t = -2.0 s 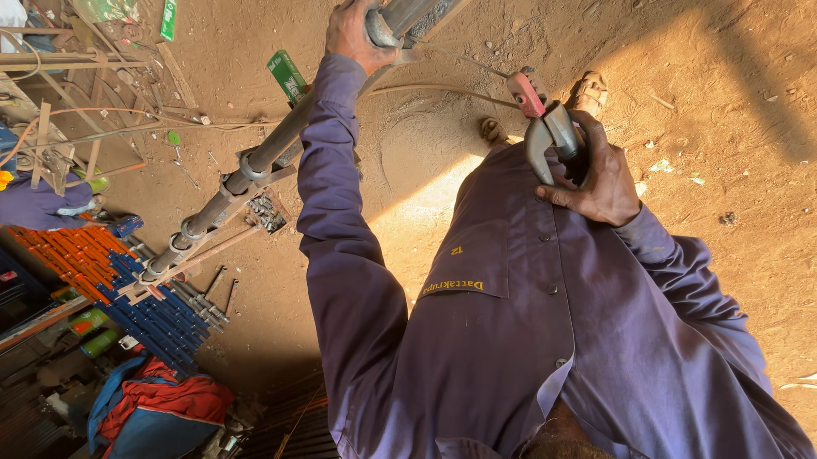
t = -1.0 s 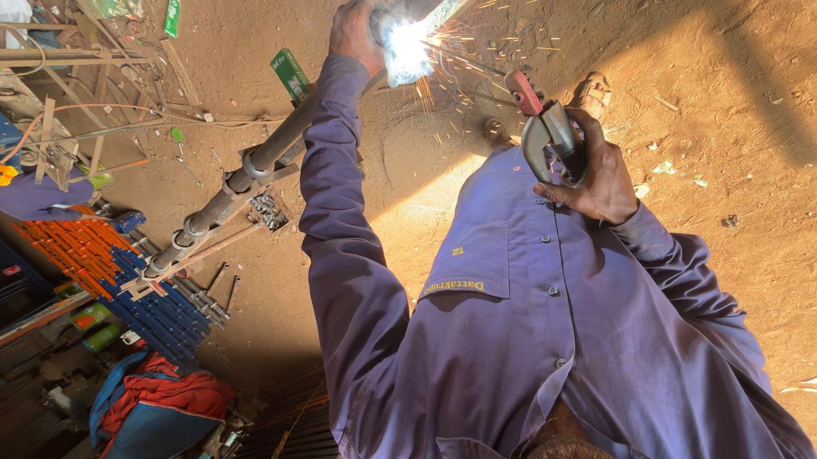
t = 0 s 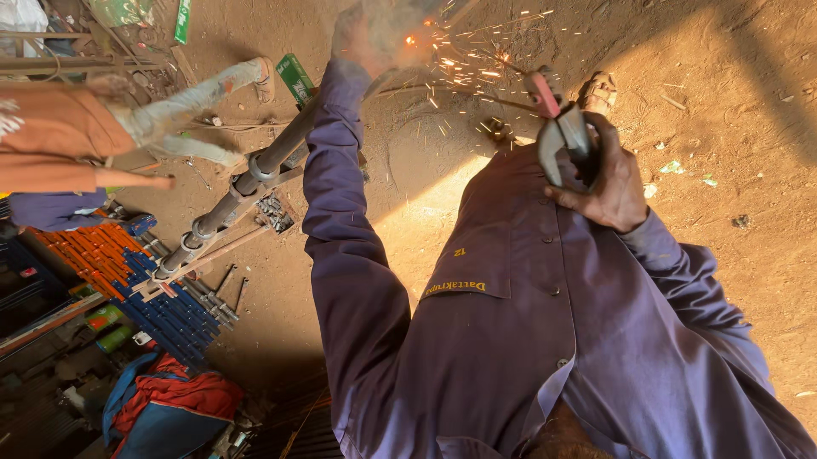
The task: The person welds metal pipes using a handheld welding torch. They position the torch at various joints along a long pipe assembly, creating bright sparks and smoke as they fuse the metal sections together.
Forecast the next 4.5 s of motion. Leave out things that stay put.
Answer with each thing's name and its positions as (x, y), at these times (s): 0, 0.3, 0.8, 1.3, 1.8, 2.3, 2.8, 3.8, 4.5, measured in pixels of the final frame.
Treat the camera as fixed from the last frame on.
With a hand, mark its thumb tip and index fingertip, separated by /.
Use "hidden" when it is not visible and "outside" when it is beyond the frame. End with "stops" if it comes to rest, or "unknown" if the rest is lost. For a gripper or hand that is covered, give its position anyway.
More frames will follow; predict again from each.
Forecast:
welding electrode holder with red jaws: (569, 130) (590, 129) (592, 127) (628, 122) (624, 36) (624, 38) outside outside outside
black welding cable: (453, 89) (453, 89) (453, 89) (453, 89) (522, 128) (478, 173) (453, 153) (543, 87) (538, 94)
long steel pipe with collars: (291, 138) (292, 138) (295, 136) (299, 129) (374, 91) stops
left hand: (414, 41)/outside (410, 54)/(388, 2) (407, 53)/(383, 11) (403, 48)/outside (564, 127)/(563, 82) (549, 122)/(530, 84) (504, 133)/(472, 111) (555, 136)/(505, 114) (556, 138)/(505, 115)
right hand: (549, 190)/(588, 114) (566, 188)/(610, 113) (570, 186)/(611, 114) (609, 183)/(649, 100) (640, 125)/(626, 35) (773, 91)/(617, 32) outside outside outside

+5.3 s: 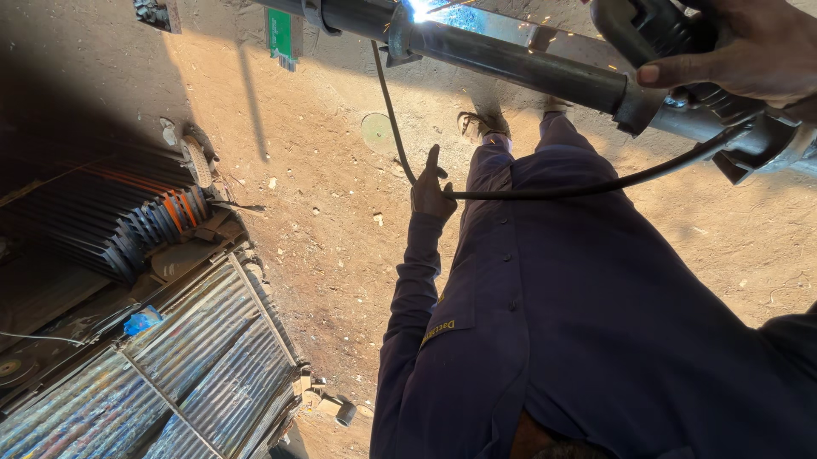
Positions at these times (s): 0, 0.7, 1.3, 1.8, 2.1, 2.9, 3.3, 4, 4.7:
welding electrode holder with red jaws: (664, 32) (662, 29) (647, 43) (551, 161) (461, 197) (431, 201) stops
black welding cable: (447, 194) (448, 194) (442, 189) (398, 145) (382, 137) (376, 142) stops
left hand: (449, 184)/(434, 144) (451, 185)/(434, 144) (452, 185)/(431, 141) (393, 153)/(382, 114) (364, 150)/(363, 118) (355, 155)/(356, 126) stops
right hand: (645, 83)/(641, 20) (646, 79)/(638, 17) (628, 90)/(623, 33) (501, 201)/(569, 143) (421, 221)/(483, 207) (395, 222)/(451, 207) (395, 219)/(452, 205) stops

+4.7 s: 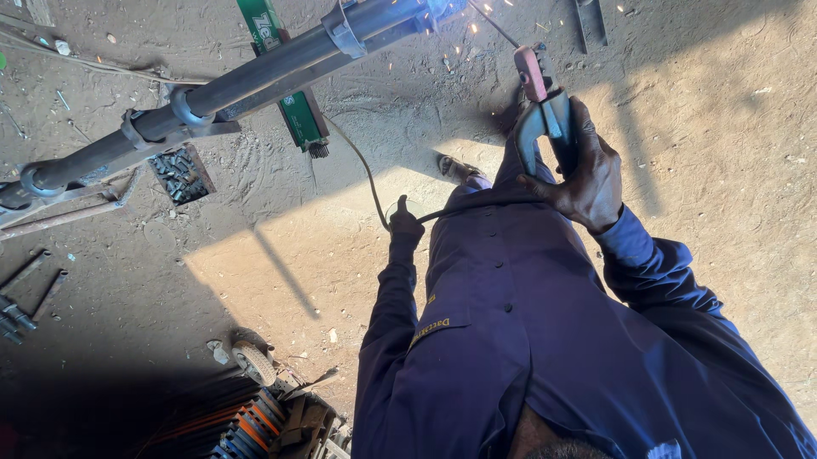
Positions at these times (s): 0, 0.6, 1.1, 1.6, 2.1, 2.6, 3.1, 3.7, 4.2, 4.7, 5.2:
welding electrode holder with red jaws: (549, 117) (549, 118) (545, 117) (563, 106) (625, 99) (639, 43) (603, 20) (532, 63) (453, 91) (416, 119) (395, 144)
black welding cable: (416, 221) (416, 220) (413, 220) (412, 215) (427, 183) (393, 123) stops
long steel pipe with collars: (278, 65) (278, 65) (278, 65) (278, 65) (278, 65) (278, 65) (294, 56) (252, 73) (264, 71) stops
left hand: (415, 217)/(402, 187) (414, 215)/(401, 185) (413, 216)/(399, 185) (412, 211)/(399, 182) (440, 178)/(421, 147) (398, 107)/(372, 69) (379, 42)/outside (317, 47)/outside (194, 174)/(180, 168) (213, 166)/(178, 152) (205, 157)/(175, 146)
right hand: (522, 179)/(579, 97) (520, 179)/(578, 96) (516, 177)/(573, 95) (528, 169)/(591, 89) (600, 150)/(646, 72) (578, 113)/(662, 39) (572, 86)/outside (502, 114)/(560, 35) (429, 138)/(486, 61) (393, 174)/(441, 107) (375, 187)/(423, 128)

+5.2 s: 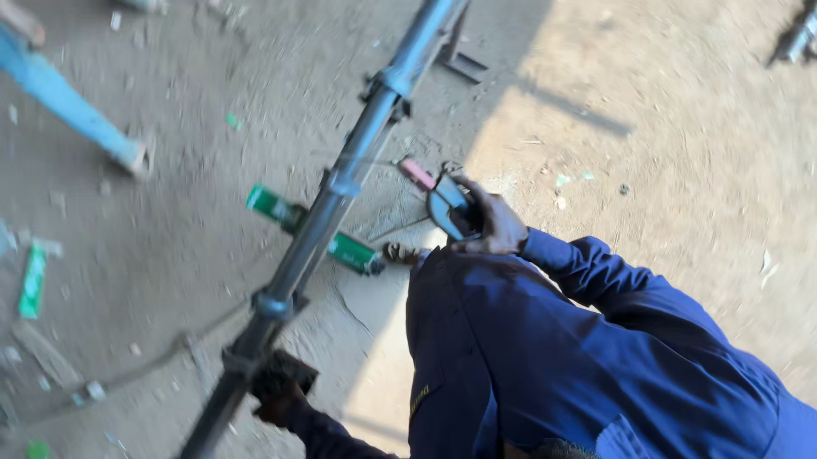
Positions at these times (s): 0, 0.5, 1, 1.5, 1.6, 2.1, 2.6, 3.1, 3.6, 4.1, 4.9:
welding electrode holder with red jaws: (447, 204) (465, 166) (494, 134) (502, 132) (501, 132) (501, 132) (504, 174) (438, 244) (408, 234) (409, 230) (432, 255)
small metal lug: hidden hidden (337, 158) (346, 142) stops
handful of small metal lugs: hidden hidden (328, 182) (339, 165) (340, 165) (340, 171) (282, 235) (285, 221) (283, 219) (283, 218) (295, 217)
left hand: (284, 363)/(252, 375) (254, 352)/(225, 364) (333, 169)/(317, 157) (344, 159)/(323, 135) (344, 158)/(323, 135) (340, 157)/(318, 140) (299, 220)/(263, 211) (302, 214)/(274, 210) (300, 211)/(274, 208) (299, 210)/(277, 210) (308, 211)/(286, 209)
right hand: (458, 248)/(457, 176) (475, 213)/(475, 142) (497, 185)/(504, 114) (504, 181)/(512, 115) (503, 181)/(512, 116) (506, 181)/(511, 115) (505, 206)/(521, 160) (448, 269)/(459, 228) (419, 265)/(426, 222) (415, 260)/(425, 218) (437, 288)/(455, 248)

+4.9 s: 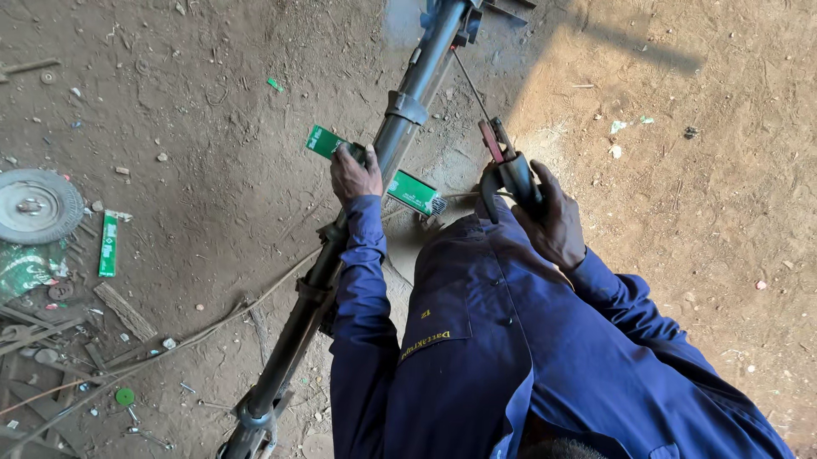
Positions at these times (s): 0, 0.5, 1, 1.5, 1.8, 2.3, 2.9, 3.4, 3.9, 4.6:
welding electrode holder with red jaws: (508, 172) (484, 167) (479, 164) (479, 164) (485, 163) (482, 163) (479, 167) stops
right hand: (513, 208)/(534, 162) (492, 201)/(505, 159) (487, 197)/(500, 155) (485, 198)/(499, 154) (489, 197)/(505, 155) (486, 197)/(502, 154) stops

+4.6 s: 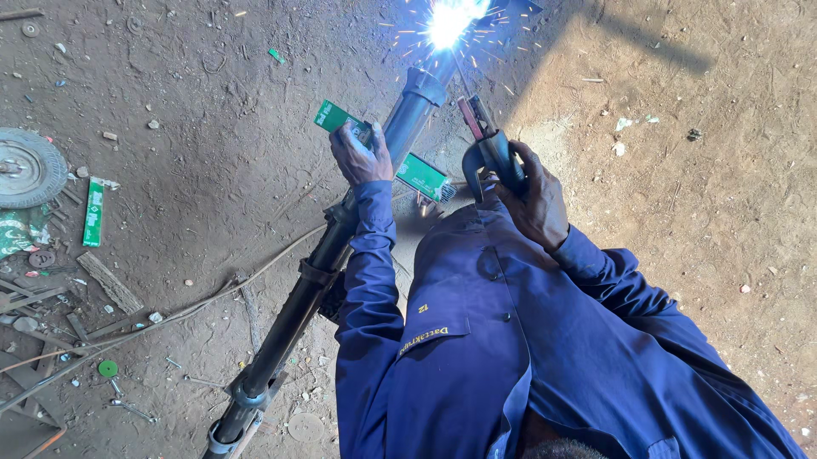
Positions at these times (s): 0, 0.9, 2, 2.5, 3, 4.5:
welding electrode holder with red jaws: (492, 152) (488, 150) (486, 150) (486, 150) (486, 149) (585, 111)
long steel pipe with collars: (397, 133) (397, 133) (397, 133) (397, 133) (397, 133) (369, 184)
left hand: (376, 123)/(350, 122) (376, 123)/(350, 122) (377, 122)/(351, 123) (378, 121)/(351, 121) (379, 121)/(348, 120) (430, 121)/(392, 87)
right hand: (496, 188)/(514, 143) (494, 186)/(511, 140) (492, 185)/(508, 141) (492, 185)/(508, 140) (493, 185)/(507, 138) (591, 136)/(603, 96)

